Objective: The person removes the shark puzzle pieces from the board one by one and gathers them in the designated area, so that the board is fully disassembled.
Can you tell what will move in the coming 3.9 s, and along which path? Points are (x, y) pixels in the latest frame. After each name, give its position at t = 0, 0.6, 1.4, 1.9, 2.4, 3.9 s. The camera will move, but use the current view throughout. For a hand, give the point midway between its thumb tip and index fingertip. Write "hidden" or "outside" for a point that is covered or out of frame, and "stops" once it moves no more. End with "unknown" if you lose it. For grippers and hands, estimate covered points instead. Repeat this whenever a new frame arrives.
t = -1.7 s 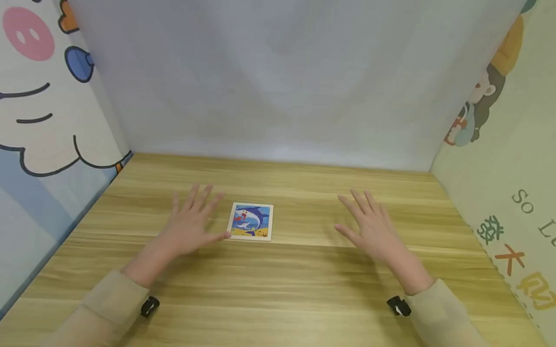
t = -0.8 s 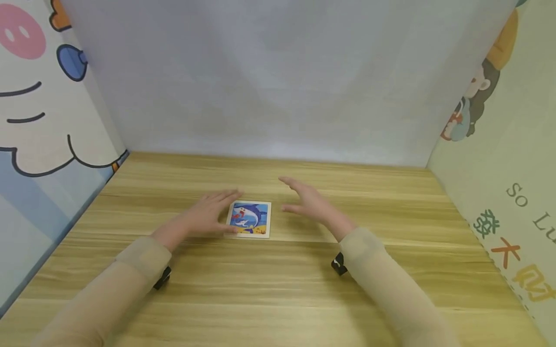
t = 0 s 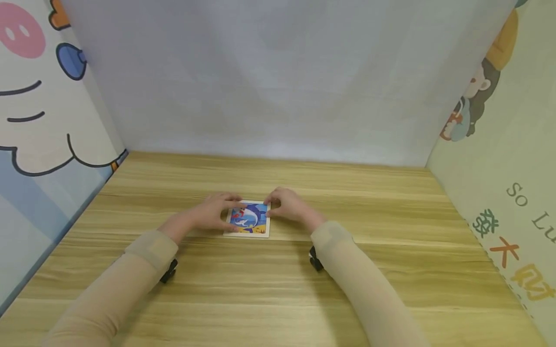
light blue corner puzzle piece: (261, 207) (262, 207) (263, 205) (273, 202) (304, 197) (332, 202)
right hand: (263, 207) (262, 207) (264, 203) (274, 198) (303, 193) (328, 197)

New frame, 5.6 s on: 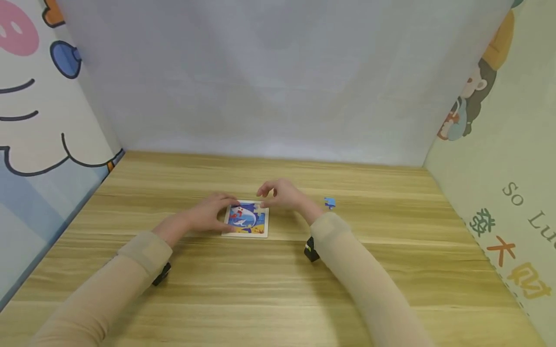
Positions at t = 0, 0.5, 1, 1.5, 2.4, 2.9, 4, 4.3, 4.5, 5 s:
dark blue shark fin puzzle piece: (248, 207) (249, 207) (248, 206) (248, 206) (249, 205) (249, 205) (248, 202) (255, 198) (262, 195) (289, 190)
right hand: (257, 199) (254, 207) (253, 208) (254, 205) (252, 202) (252, 203) (252, 199) (258, 194) (265, 191) (289, 186)

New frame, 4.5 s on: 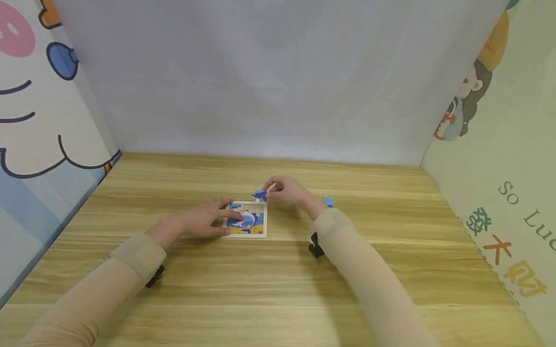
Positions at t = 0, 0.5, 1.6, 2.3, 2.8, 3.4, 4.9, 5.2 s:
dark blue shark fin puzzle piece: (260, 196) (287, 190) (306, 201) stops
left hand: (237, 222) (236, 222) (236, 220) (232, 212) (231, 212) unknown
right hand: (263, 192) (287, 187) (303, 194) (282, 186) (258, 192) (243, 202) (238, 208) (235, 208)

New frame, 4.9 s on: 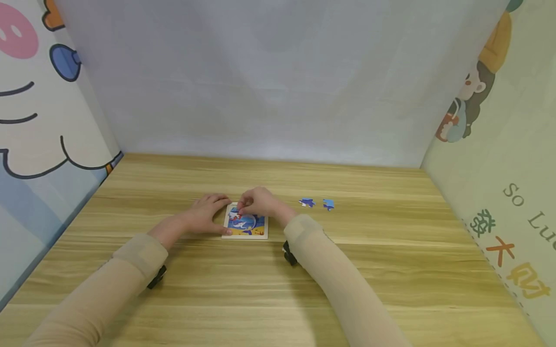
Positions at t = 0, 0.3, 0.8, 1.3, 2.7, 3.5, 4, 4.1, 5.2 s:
blue and white corner puzzle piece: (235, 209) (236, 210) (235, 210) (237, 212) (288, 198) stops
right hand: (238, 209) (236, 209) (239, 212) (239, 211) (286, 194) (285, 190) (272, 195) (270, 197) (261, 217)

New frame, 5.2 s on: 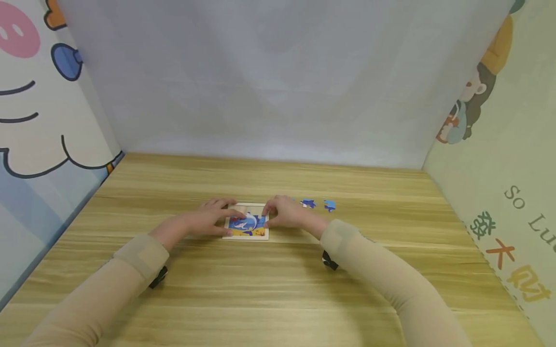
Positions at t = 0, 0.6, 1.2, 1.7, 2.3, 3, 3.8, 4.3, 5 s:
blue striped edge puzzle piece: (261, 221) (260, 219) (261, 219) (276, 213) (310, 211) (332, 221) stops
right hand: (261, 219) (261, 215) (263, 213) (278, 209) (310, 208) (330, 216) (327, 213) (309, 203) (274, 202)

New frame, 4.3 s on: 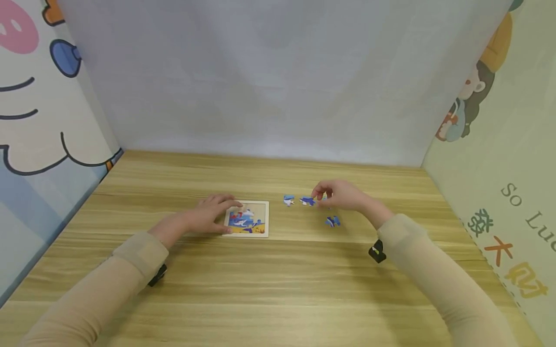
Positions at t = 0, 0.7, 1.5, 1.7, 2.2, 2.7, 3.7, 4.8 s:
white and blue center puzzle piece: (248, 218) (248, 218) (248, 218) (248, 218) (247, 218) (246, 216) (258, 203) (308, 211)
right hand: (309, 200) (274, 200) (250, 212) (249, 214) (249, 214) (247, 210) (258, 196) (304, 205)

